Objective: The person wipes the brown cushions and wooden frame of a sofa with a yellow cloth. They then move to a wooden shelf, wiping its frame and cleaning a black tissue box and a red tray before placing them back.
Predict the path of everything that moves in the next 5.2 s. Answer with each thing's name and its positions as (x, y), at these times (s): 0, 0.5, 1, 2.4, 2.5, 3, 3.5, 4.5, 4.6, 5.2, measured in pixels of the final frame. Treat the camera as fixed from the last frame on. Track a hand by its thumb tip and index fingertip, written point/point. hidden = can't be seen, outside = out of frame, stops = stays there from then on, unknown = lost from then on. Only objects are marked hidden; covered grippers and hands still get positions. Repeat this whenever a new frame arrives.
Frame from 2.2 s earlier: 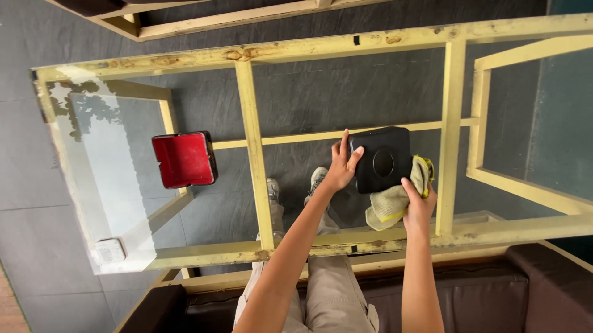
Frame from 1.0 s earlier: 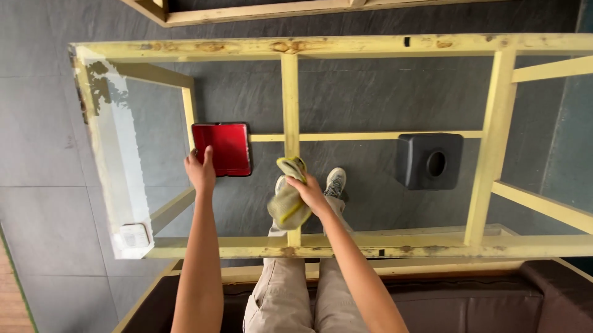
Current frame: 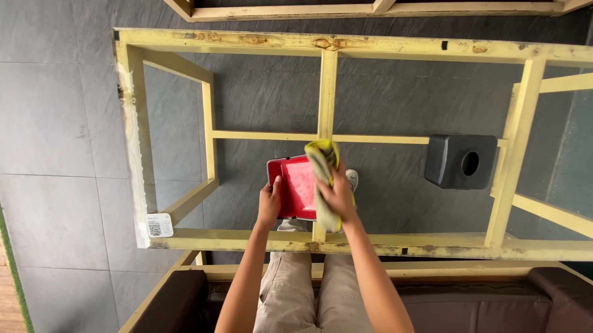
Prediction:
yellow cloth: (324, 183) (339, 202) (353, 214) (375, 249) (377, 237) (404, 192) (418, 184) (413, 197) (404, 202) (387, 210)
red square tray: (296, 188) (305, 207) (328, 253) (332, 211) (336, 204) (373, 209) (371, 166) (362, 190) (358, 188) (356, 206)
left hand: (280, 179)/(286, 191) (296, 185)/(302, 202) (310, 211)/(301, 223) (304, 200)/(309, 224) (308, 199)/(310, 222) (353, 181)/(341, 154) (342, 136)/(341, 142) (332, 173)/(324, 171) (326, 180)/(317, 180) (341, 183)/(331, 186)
right hand: (312, 178)/(319, 164) (324, 190)/(321, 179) (320, 208)/(309, 202) (357, 252)/(372, 223) (356, 252)/(384, 219) (393, 194)/(393, 177) (410, 169)/(414, 167) (404, 181)/(412, 182) (399, 182)/(413, 188) (373, 198)/(367, 201)

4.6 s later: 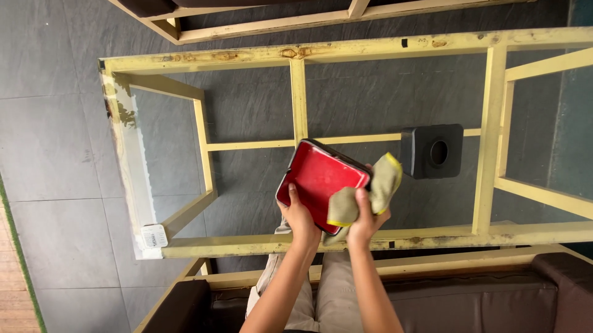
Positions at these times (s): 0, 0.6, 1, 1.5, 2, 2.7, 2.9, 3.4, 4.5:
yellow cloth: (368, 194) (368, 206) (346, 257) (363, 254) (345, 208) (345, 203) (348, 219) (375, 272) (354, 223)
red square tray: (322, 185) (330, 203) (326, 213) (348, 192) (361, 155) (369, 151) (368, 152) (369, 153) (376, 152)
left hand: (293, 180)/(287, 182) (301, 181)/(297, 185) (304, 187)/(297, 183) (338, 166)/(329, 163) (356, 131)/(344, 128) (361, 131)/(345, 129) (361, 132)/(345, 130) (360, 133)/(346, 130) (215, 166)/(212, 161)
right hand: (359, 175)/(377, 180) (353, 195)/(349, 199) (343, 189)/(334, 193) (341, 184)/(324, 189) (356, 180)/(349, 179) (343, 192)/(346, 188) (348, 211)/(350, 208) (367, 251)/(365, 258) (341, 224)/(358, 206)

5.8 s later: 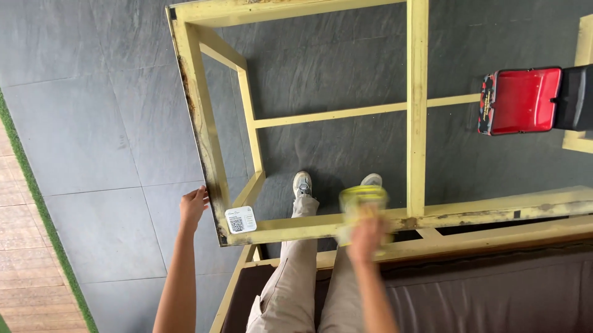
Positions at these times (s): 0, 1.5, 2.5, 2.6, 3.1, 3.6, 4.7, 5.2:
yellow cloth: (363, 213) (325, 143) (309, 97) (228, 116) (368, 73) (258, 66) (185, 42) (396, 9)
left hand: (203, 187)/(206, 190) (197, 167)/(205, 158) (205, 170)/(206, 162) (205, 169)/(205, 162) (200, 156)/(200, 147) (202, 135)/(204, 132) stops
right hand: (352, 218)/(358, 214) (314, 152)/(321, 140) (299, 106)/(303, 92) (223, 124)/(220, 115) (359, 85)/(359, 67) (261, 76)/(263, 62) (187, 59)/(169, 43) (386, 21)/outside

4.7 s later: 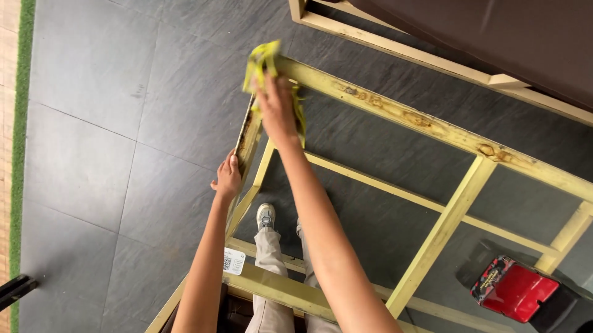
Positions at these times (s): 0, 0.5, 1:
yellow cloth: (271, 83) (468, 159) (345, 147)
right hand: (264, 97)/(256, 80) (453, 160)/(468, 146) (334, 160)/(339, 136)

